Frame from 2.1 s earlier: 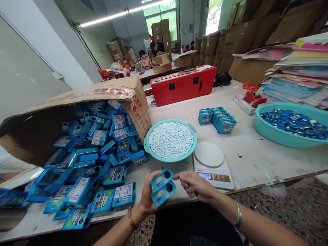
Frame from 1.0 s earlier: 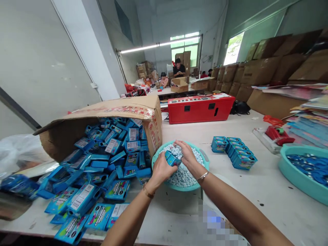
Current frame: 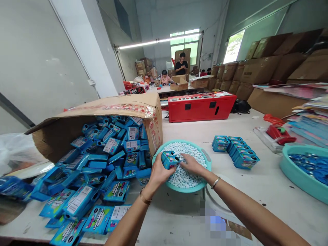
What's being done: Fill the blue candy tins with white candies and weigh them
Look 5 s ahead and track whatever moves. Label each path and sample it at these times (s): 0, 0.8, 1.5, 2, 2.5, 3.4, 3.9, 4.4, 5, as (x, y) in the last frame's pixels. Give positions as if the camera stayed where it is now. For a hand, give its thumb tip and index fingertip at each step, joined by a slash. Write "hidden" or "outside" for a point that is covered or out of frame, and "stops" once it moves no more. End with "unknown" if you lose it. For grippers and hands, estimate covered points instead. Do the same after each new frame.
blue candy tin: (175, 155) (177, 155) (176, 153) (166, 159) (170, 158) (173, 152) (167, 156) (171, 157) (183, 157)
blue candy tin: (174, 160) (176, 160) (176, 158) (168, 169) (172, 166) (175, 158) (170, 166) (170, 168) (168, 167)
right hand: (177, 158)/(177, 153) (182, 136)/(182, 139) (175, 135)/(177, 138) (178, 167)/(178, 158) (182, 149)/(184, 152) (179, 135)/(179, 140) (184, 145)/(181, 147) (182, 165)/(175, 148) (186, 164)/(184, 155)

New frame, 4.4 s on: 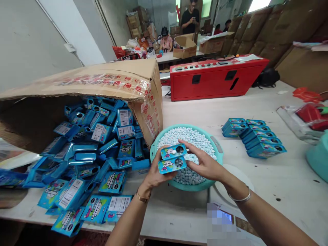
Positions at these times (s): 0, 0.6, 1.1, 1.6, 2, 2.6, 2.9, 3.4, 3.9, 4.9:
blue candy tin: (173, 152) (190, 154) (188, 176) (174, 169) (161, 168) (176, 148) (176, 148) (176, 146) (177, 145) (172, 142)
blue candy tin: (172, 165) (168, 167) (172, 203) (168, 189) (158, 187) (179, 157) (179, 157) (178, 154) (180, 154) (175, 156)
left hand: (178, 173)/(169, 148) (175, 174)/(174, 150) (176, 209)/(179, 191) (176, 198)/(160, 156) (164, 195)/(154, 159) (178, 164)/(172, 143) (180, 162)/(172, 143) (181, 161)/(170, 141) (182, 159)/(172, 140) (182, 162)/(168, 141)
right hand: (187, 163)/(179, 141) (193, 164)/(192, 152) (195, 186)/(189, 171) (190, 175)/(180, 150) (181, 165)/(180, 160) (193, 131)/(194, 131) (190, 133)/(190, 133) (191, 134)/(193, 134) (187, 130)/(188, 131) (197, 133)/(187, 131)

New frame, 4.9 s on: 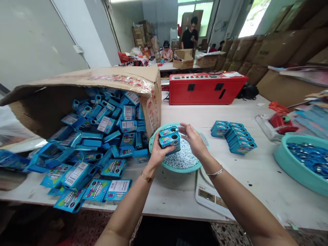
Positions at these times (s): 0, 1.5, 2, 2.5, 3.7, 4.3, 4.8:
blue candy tin: (169, 132) (197, 154) (223, 168) (223, 167) (223, 167) (224, 157) (182, 134)
blue candy tin: (170, 142) (187, 167) (156, 188) (157, 188) (163, 185) (165, 188) (166, 160)
left hand: (176, 146)/(166, 132) (189, 175)/(184, 150) (161, 193)/(154, 180) (161, 192)/(155, 183) (168, 188)/(162, 180) (169, 192)/(164, 182) (170, 164)/(166, 153)
right hand: (188, 124)/(181, 124) (207, 160)/(202, 150) (231, 172)/(228, 165) (276, 188)/(277, 177) (241, 168)/(242, 157) (223, 159)/(222, 150) (188, 127)/(185, 128)

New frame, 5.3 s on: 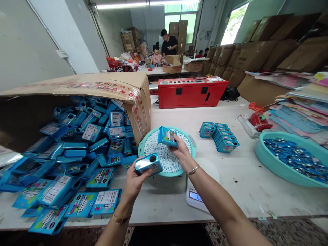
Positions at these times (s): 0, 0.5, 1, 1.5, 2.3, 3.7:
blue candy tin: (168, 137) (175, 136) (179, 143) (189, 152) (207, 168) (207, 166)
blue candy tin: (149, 165) (153, 167) (151, 168) (158, 174) (163, 182) (158, 190)
left hand: (152, 169)/(147, 159) (155, 170)/(150, 161) (154, 171)/(149, 162) (161, 178)/(157, 169) (166, 186)/(160, 176) (164, 192)/(155, 184)
right hand: (174, 133)/(174, 135) (178, 131)/(179, 135) (181, 133)/(183, 137) unknown

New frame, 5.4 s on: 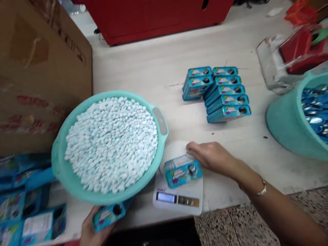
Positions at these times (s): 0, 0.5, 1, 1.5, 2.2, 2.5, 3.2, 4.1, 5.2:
blue candy tin: (183, 172) (183, 172) (183, 172) (180, 173) (118, 173) (80, 207) (171, 204) (189, 228) (246, 141)
blue candy tin: (111, 213) (116, 205) (121, 197) (114, 219) (114, 219) (114, 219) (114, 219) (114, 219) hidden
handful of white candies: hidden (184, 123) hidden hidden hidden (130, 157) hidden (282, 203) (285, 200)
left hand: (120, 212)/(112, 201) (120, 216)/(118, 197) (118, 217)/(111, 192) (177, 190)/(167, 167) (88, 202)/(107, 180) (64, 220)/(80, 200) (168, 209)/(165, 183) (186, 206)/(158, 154) (238, 151)/(244, 141)
right hand: (189, 155)/(190, 155) (169, 91)/(166, 107) (31, 169)/(84, 159) (233, 178)/(218, 163) (123, 132)/(126, 143) (126, 132)/(128, 139) unknown

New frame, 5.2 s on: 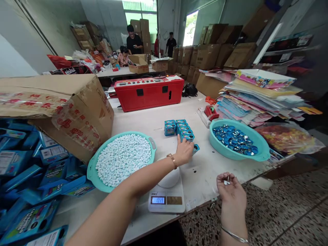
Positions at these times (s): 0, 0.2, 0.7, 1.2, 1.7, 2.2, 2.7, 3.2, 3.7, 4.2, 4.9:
blue candy tin: (194, 148) (189, 140) (188, 145) stops
blue candy tin: hidden hidden (121, 205) (129, 199) (168, 166) stops
blue candy tin with white label: (46, 239) (46, 239) (46, 239) (46, 239) (46, 239) (46, 239) (46, 239) (46, 239) (46, 239) (48, 244) (96, 208)
handful of white candies: (227, 182) (232, 186) (208, 181) (208, 186) (216, 186) (211, 182) (194, 166) (172, 162) (153, 159) (135, 155) (175, 151)
left hand: (191, 153)/(193, 148) (193, 148)/(192, 135) (122, 208)/(112, 186) (124, 206)/(126, 187) (167, 169)/(166, 151) (141, 169)/(132, 147) (152, 173)/(147, 151) (139, 185)/(131, 165) (91, 227)/(77, 215) (73, 244)/(54, 230) (111, 219)/(99, 203)
right hand: (231, 177)/(233, 177) (236, 180)/(240, 180) (211, 175)/(213, 175) (209, 177)/(211, 179) (219, 178)/(220, 180) (216, 177)/(217, 175) (195, 160)/(198, 158) (178, 148)/(177, 148) (110, 173)/(115, 163) (134, 146)/(131, 149) (175, 137)/(175, 142)

